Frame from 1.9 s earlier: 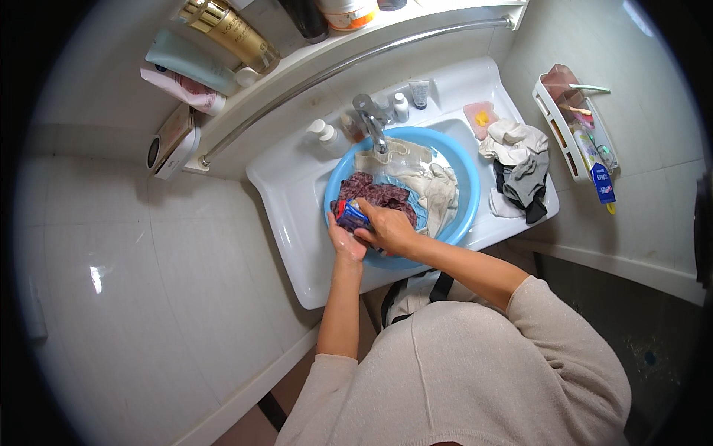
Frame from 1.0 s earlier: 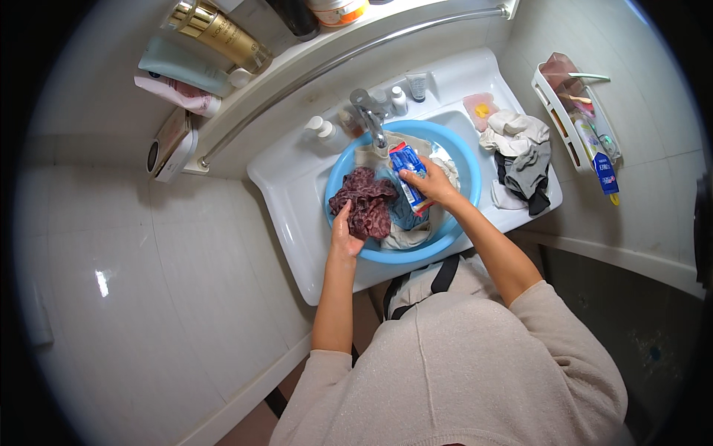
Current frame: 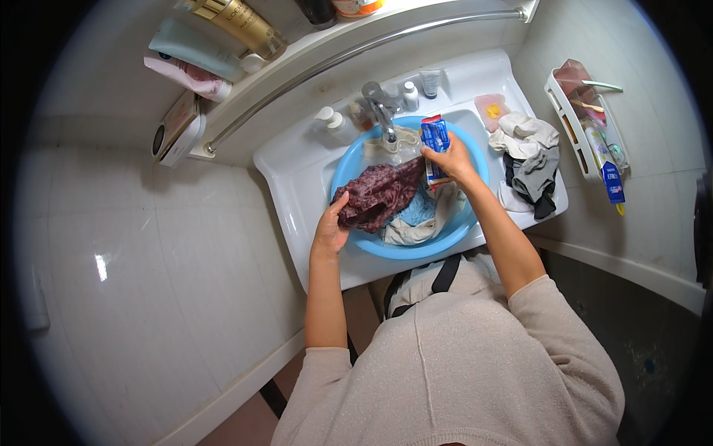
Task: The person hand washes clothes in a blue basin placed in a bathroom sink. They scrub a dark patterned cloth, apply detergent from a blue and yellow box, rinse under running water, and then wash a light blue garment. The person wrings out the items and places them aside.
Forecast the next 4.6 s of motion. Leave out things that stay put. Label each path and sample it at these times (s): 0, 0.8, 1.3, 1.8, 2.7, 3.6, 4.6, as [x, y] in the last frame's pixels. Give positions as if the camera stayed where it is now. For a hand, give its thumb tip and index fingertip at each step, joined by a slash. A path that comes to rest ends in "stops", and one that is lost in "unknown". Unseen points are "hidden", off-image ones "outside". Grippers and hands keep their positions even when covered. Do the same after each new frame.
dark maroon patterned cloth: [379, 194] [381, 203] [379, 198] [380, 199] [378, 193] [367, 189] [400, 189]
yellow laundry soap in blue wrapper: [436, 148] [371, 193] [412, 180] [391, 174] [423, 181] [435, 181] [446, 161]
left hand: [344, 192]/[357, 187] [347, 196]/[362, 184] [363, 190]/[376, 187] [356, 181]/[379, 172] [348, 190]/[370, 179] [337, 202]/[320, 190] [367, 174]/[393, 172]
right hand: [422, 149]/[434, 139] [376, 209]/[374, 170] [403, 176]/[415, 152] [391, 181]/[399, 152] [410, 172]/[417, 164] [430, 168]/[422, 175] [437, 158]/[439, 155]

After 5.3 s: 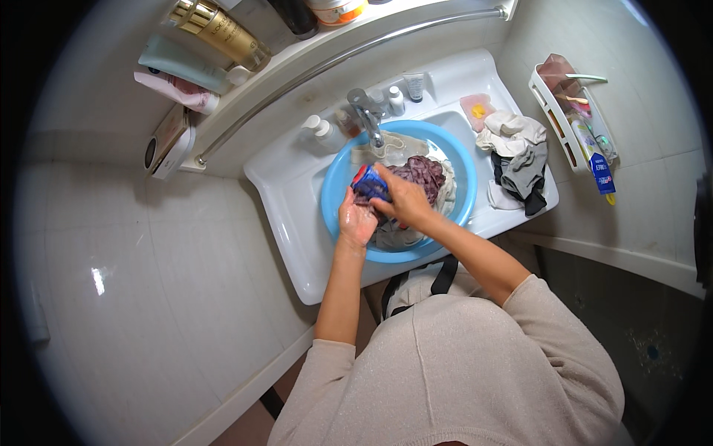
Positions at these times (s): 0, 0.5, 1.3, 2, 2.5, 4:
dark maroon patterned cloth: [408, 181] [385, 191] [365, 192] [358, 195] [374, 208] [367, 207]
yellow laundry soap in blue wrapper: [373, 186] [379, 168] [415, 187] [413, 165] [428, 153] [408, 183]
left hand: [348, 186]/[368, 174] [354, 179]/[378, 168] [330, 169]/[356, 165] [319, 167]/[346, 159] [338, 199]/[352, 198] [313, 193]/[336, 181]
right hand: [375, 201]/[380, 165] [383, 182]/[387, 146] [406, 190]/[406, 186] [407, 160]/[399, 163] [415, 147]/[417, 153] [401, 178]/[398, 172]

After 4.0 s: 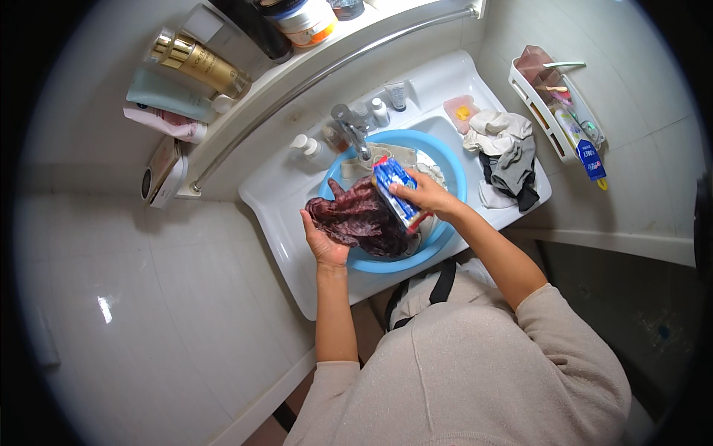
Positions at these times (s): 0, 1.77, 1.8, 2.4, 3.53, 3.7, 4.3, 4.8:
dark maroon patterned cloth: [361, 219] [383, 216] [383, 224] [389, 198] [371, 225] [376, 225] [391, 196] [394, 200]
yellow laundry soap in blue wrapper: [399, 192] [353, 203] [356, 197] [356, 221] [372, 191] [377, 176] [350, 221] [423, 161]
left hand: [307, 209]/[328, 196] [334, 201]/[349, 187] [335, 202]/[351, 187] [330, 206]/[347, 199] [348, 215]/[349, 192] [352, 209]/[358, 189] [324, 212]/[352, 195] [344, 179]/[378, 167]
right hand: [391, 188]/[388, 182] [362, 212]/[354, 177] [363, 210]/[353, 176] [367, 235]/[354, 199] [375, 198]/[373, 165] [375, 186]/[377, 154] [363, 234]/[348, 201] [422, 156]/[419, 152]

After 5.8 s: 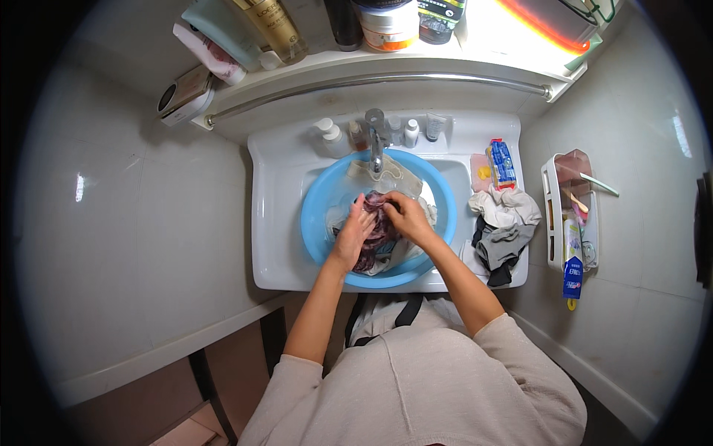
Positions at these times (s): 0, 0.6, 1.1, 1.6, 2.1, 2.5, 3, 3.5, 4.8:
dark maroon patterned cloth: [379, 230] [378, 228] [346, 222] [374, 234] [389, 222] [388, 225] [370, 220] [383, 221] [384, 219]
left hand: [361, 207]/[366, 195] [337, 236]/[341, 228] [298, 200]/[308, 183] [354, 213]/[347, 196] [348, 183]/[362, 184] [356, 190]/[369, 193] [339, 189]/[348, 192] [336, 187]/[353, 194] [344, 190]/[349, 194]
right hand: [384, 207]/[382, 197] [404, 201]/[406, 203] [382, 212]/[386, 212] [367, 207]/[361, 191] [335, 201]/[348, 204] [354, 189]/[362, 191] [366, 175]/[371, 174] [340, 210]/[344, 203] [347, 204]/[348, 198]

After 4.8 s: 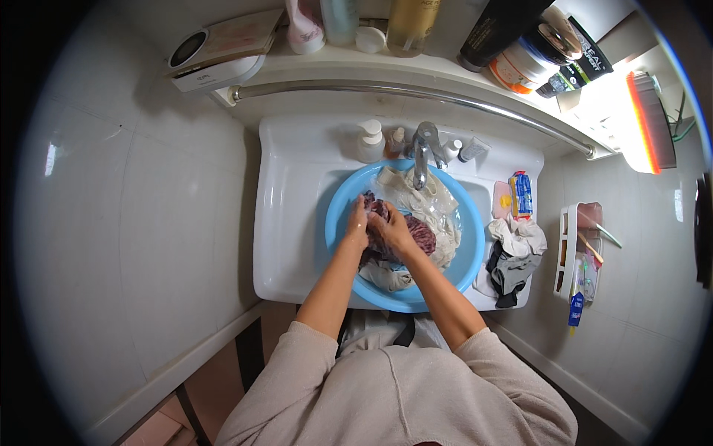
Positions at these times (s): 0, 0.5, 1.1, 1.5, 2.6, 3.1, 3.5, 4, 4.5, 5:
dark maroon patterned cloth: [401, 232] [399, 243] [395, 233] [388, 227] [386, 232] [413, 236] [414, 235] [388, 228] [412, 229] [396, 243]
left hand: [363, 197]/[363, 199] [359, 194]/[370, 205] [379, 210]/[382, 209] [364, 204]/[365, 199] [362, 197]/[371, 201] [366, 198]/[383, 205] [380, 204]/[391, 203] [377, 189]/[392, 194] [396, 242]/[389, 215] [381, 237]/[395, 227]
right hand: [371, 214]/[370, 208] [360, 234]/[367, 219] [411, 216]/[407, 219] [406, 198]/[408, 199] [391, 224]/[397, 226] [373, 208]/[383, 212] [388, 204]/[394, 191] [399, 198]/[402, 199] [433, 212]/[428, 213] [393, 256]/[405, 206]

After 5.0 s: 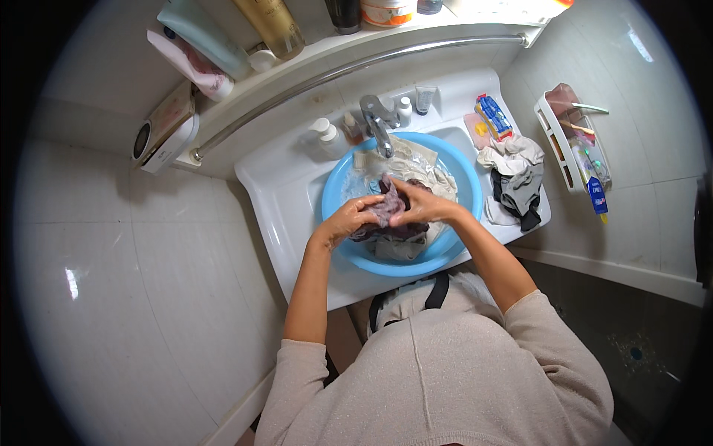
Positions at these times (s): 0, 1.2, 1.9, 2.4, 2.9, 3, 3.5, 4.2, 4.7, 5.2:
dark maroon patterned cloth: [391, 213] [385, 204] [405, 219] [384, 205] [399, 214] [407, 209] [392, 216] [400, 198] [412, 182] [399, 197]
left hand: [375, 213]/[384, 200] [360, 186]/[362, 189] [349, 188]/[362, 189] [377, 210]/[364, 185] [349, 181]/[366, 182] [353, 186]/[371, 184] [365, 185]/[378, 188] [395, 193]/[389, 168] [381, 192]/[380, 187] [345, 175]/[360, 181]
right hand: [392, 225]/[385, 177] [371, 191]/[371, 181] [356, 217]/[363, 213] [379, 202]/[377, 182] [353, 233]/[359, 226] [351, 211]/[363, 207] [371, 175]/[380, 181] [388, 205]/[386, 175] [437, 145]/[430, 143] [352, 227]/[356, 214]

